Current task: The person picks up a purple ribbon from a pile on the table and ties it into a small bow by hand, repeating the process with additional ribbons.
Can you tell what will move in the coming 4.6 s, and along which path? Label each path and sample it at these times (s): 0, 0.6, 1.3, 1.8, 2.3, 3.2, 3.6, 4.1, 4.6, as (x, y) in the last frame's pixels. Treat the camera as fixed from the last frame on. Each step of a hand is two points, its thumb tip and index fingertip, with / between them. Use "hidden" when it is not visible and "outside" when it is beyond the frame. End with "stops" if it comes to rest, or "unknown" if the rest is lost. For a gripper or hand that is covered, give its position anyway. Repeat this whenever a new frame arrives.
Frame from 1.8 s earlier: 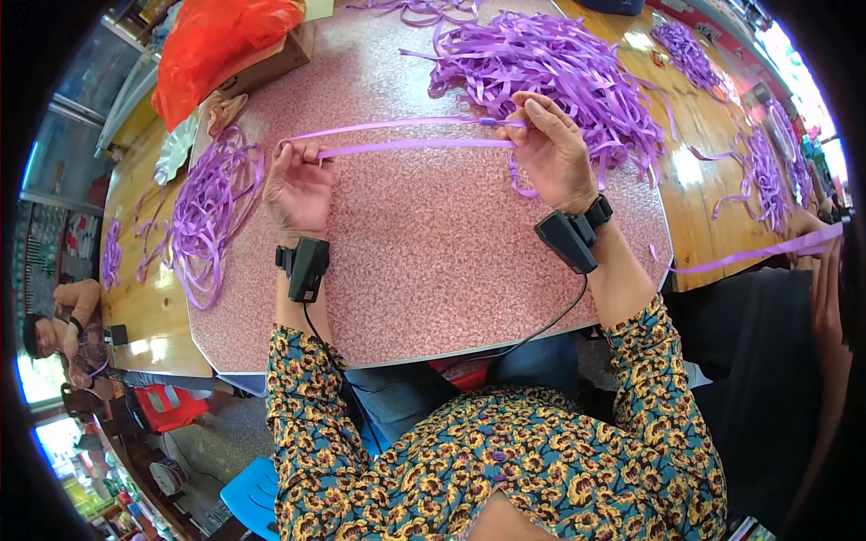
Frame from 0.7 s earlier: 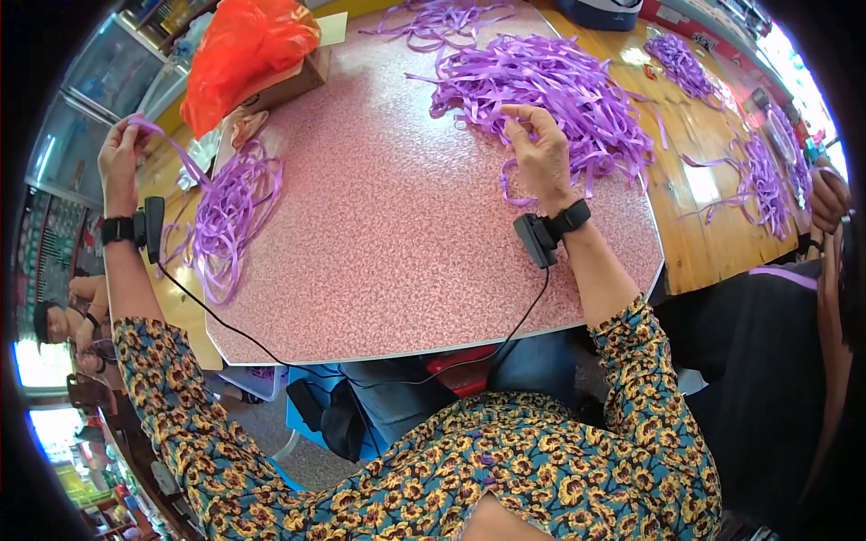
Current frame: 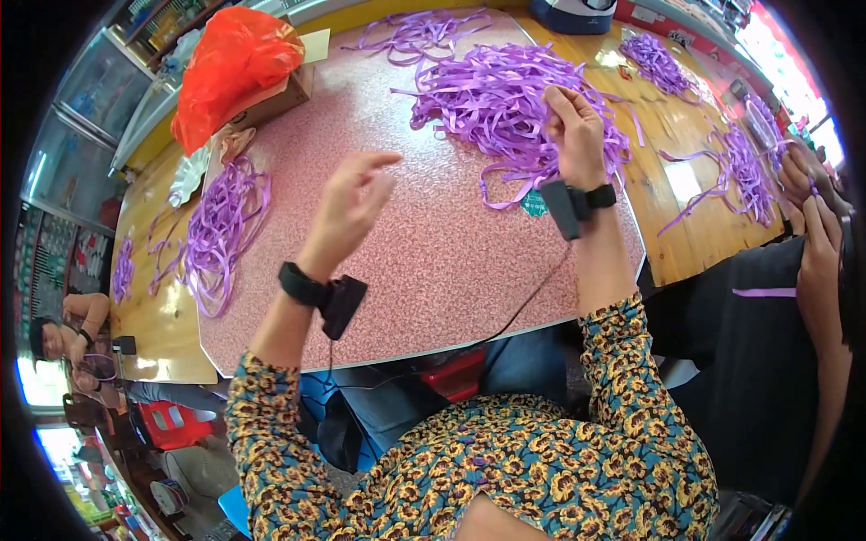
purple ribbon: (539, 142) (468, 154) (429, 183) (427, 178) (411, 167) (416, 178) (417, 174) (430, 180) (428, 180)
left hand: (391, 180)/(395, 155) (443, 174)/(458, 176) (419, 189)/(426, 187) (410, 183)/(417, 187) (411, 181)/(407, 173) (411, 188)/(409, 181) (414, 182)/(414, 176) (425, 199)/(425, 189) (428, 199)/(425, 190)
right hand: (551, 93)/(544, 93) (507, 110)/(494, 108) (434, 187)/(432, 177) (438, 175)/(442, 168) (429, 182)/(422, 181) (425, 194)/(422, 185) (432, 184)/(428, 174) (432, 179)/(435, 192) (430, 179)/(430, 186)

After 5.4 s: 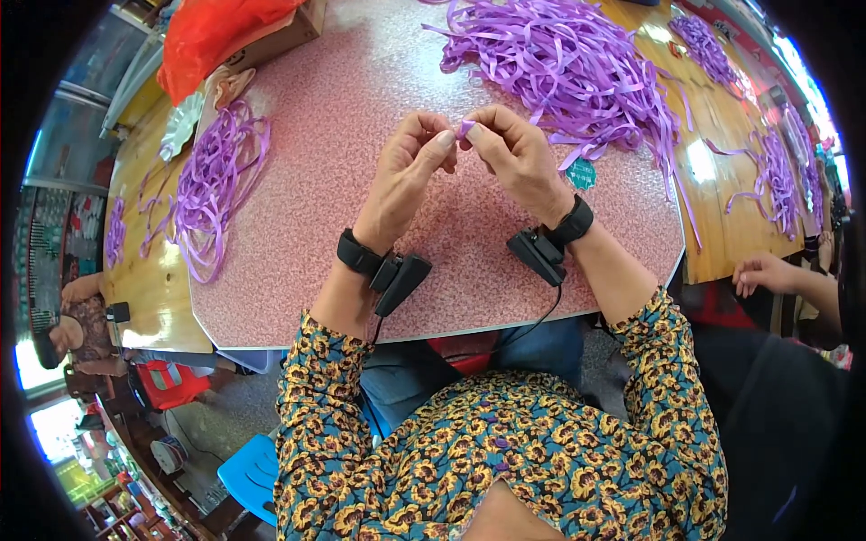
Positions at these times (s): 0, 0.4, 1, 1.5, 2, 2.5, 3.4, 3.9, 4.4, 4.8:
right hand: (471, 130)/(461, 132) (473, 142)/(466, 132) (468, 145)/(463, 132) (469, 137)/(465, 127) (467, 138)/(468, 131) (462, 140)/(461, 137) (471, 125)/(466, 132) (474, 121)/(472, 135) (480, 118)/(478, 133) (469, 125)/(462, 132)

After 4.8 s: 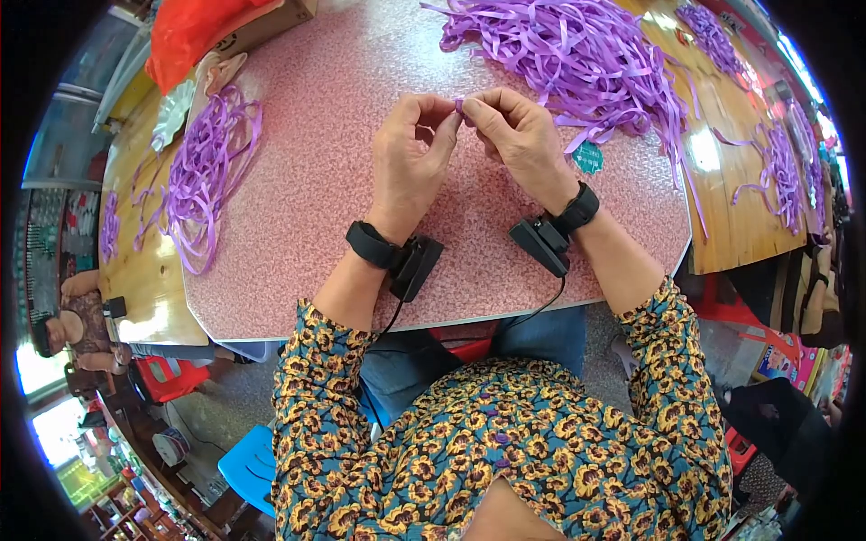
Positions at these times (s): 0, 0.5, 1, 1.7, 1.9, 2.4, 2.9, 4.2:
purple ribbon: (460, 108) (459, 117) (466, 116) (471, 123) (456, 118) (471, 112) (473, 121) (471, 108)
right hand: (471, 104)/(464, 112) (471, 105)/(461, 114) (475, 99)/(466, 115) (476, 101)/(465, 116) (467, 106)/(460, 118) (481, 95)/(470, 112) (476, 102)/(467, 118) (487, 94)/(476, 107)

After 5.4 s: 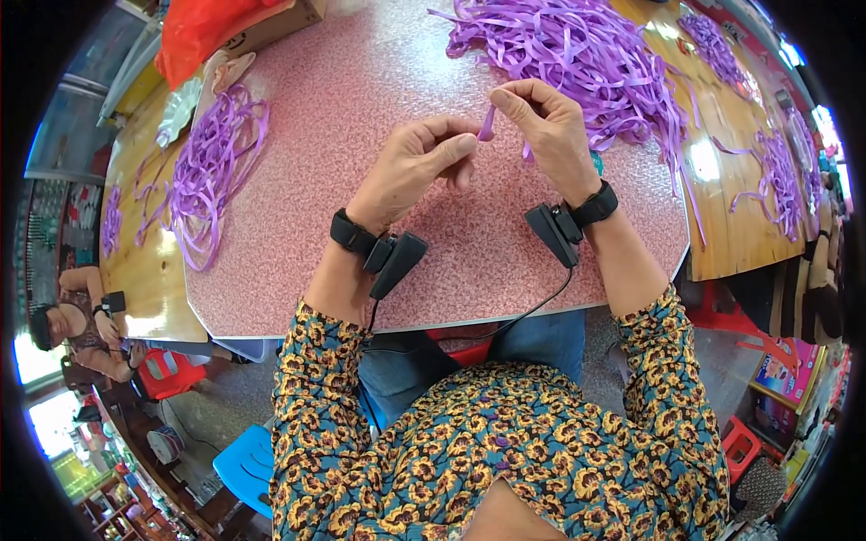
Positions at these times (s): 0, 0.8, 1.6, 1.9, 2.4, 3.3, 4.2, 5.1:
purple ribbon: (489, 123) (462, 112) (474, 126) (477, 119) (479, 120) (470, 130) (466, 119) (464, 130)
left hand: (469, 137)/(485, 131) (454, 121)/(452, 119) (469, 147)/(465, 140) (464, 136)/(460, 128) (449, 116)/(458, 116) (452, 117)/(456, 121) (462, 126)/(465, 121) (448, 125)/(447, 118)
right hand: (497, 97)/(494, 95) (472, 109)/(472, 128) (473, 127)/(469, 130) (483, 110)/(472, 114) (488, 124)/(469, 116) (480, 135)/(467, 124) (477, 126)/(471, 113) (470, 120)/(463, 132)

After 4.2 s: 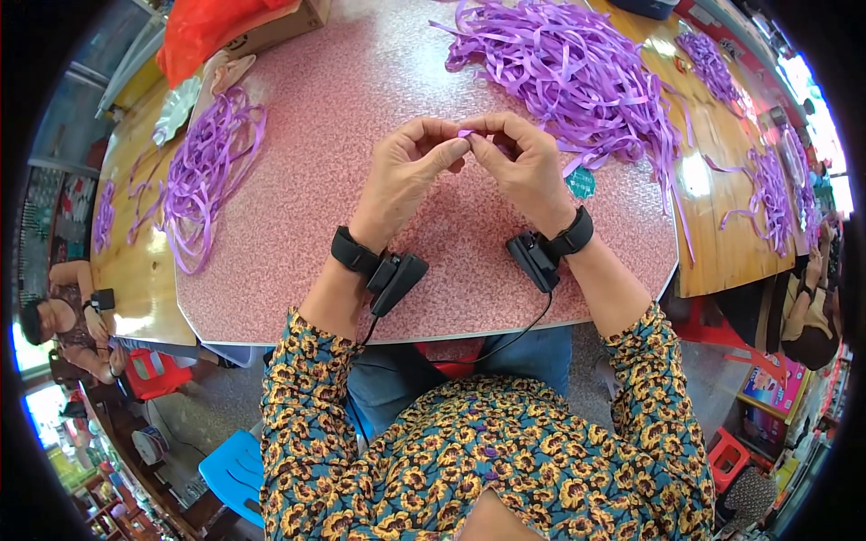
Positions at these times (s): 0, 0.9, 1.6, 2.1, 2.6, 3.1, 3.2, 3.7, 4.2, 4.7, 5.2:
purple ribbon: (464, 134) (462, 144) (460, 157) (483, 137) (471, 147) (480, 147) (479, 147) (476, 139) (466, 132) (473, 147) (468, 136)
left hand: (461, 140)/(464, 135) (446, 139)/(446, 132) (448, 153)/(452, 144) (465, 137)/(461, 123) (460, 142)/(454, 133) (461, 138)/(460, 130) (459, 138)/(456, 130) (461, 138)/(456, 127) (462, 144)/(456, 131) (457, 141)/(456, 132) (449, 133)/(459, 130)
right hand: (475, 141)/(469, 128) (468, 135)/(461, 147) (466, 141)/(458, 154) (494, 123)/(482, 127) (477, 132)/(469, 137) (483, 127)/(476, 142) (482, 126)/(474, 142) (485, 121)/(478, 136) (478, 130)/(471, 132) stops

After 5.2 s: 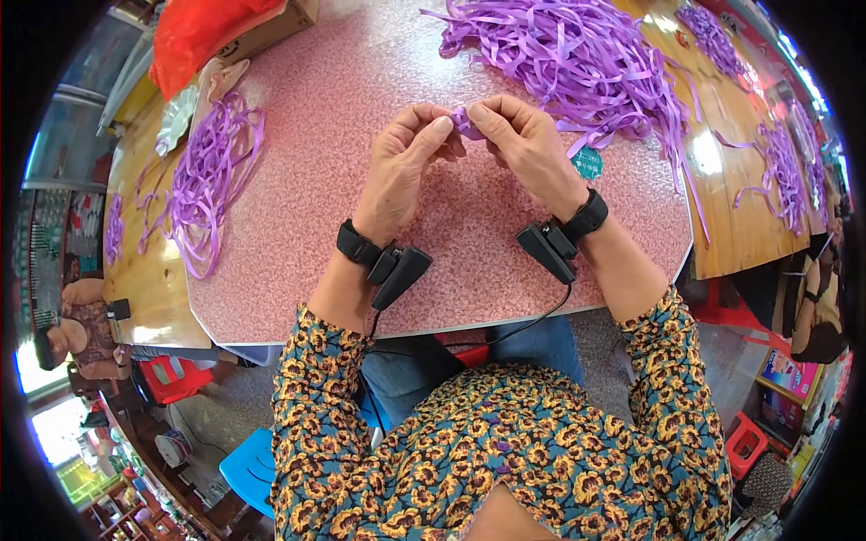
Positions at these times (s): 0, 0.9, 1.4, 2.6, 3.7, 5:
purple ribbon: (464, 123) (473, 156) (485, 142) (449, 125) (468, 120) (458, 120)
left hand: (444, 122)/(454, 117) (446, 115)/(459, 97) (456, 147)/(460, 159) (422, 116)/(440, 130) (468, 146)/(464, 134) (447, 128)/(447, 123)
right hand: (474, 110)/(467, 122) (481, 117)/(464, 109) (483, 123)/(477, 113) (474, 127)/(465, 119) (468, 123)/(464, 127) (467, 130)/(462, 120)

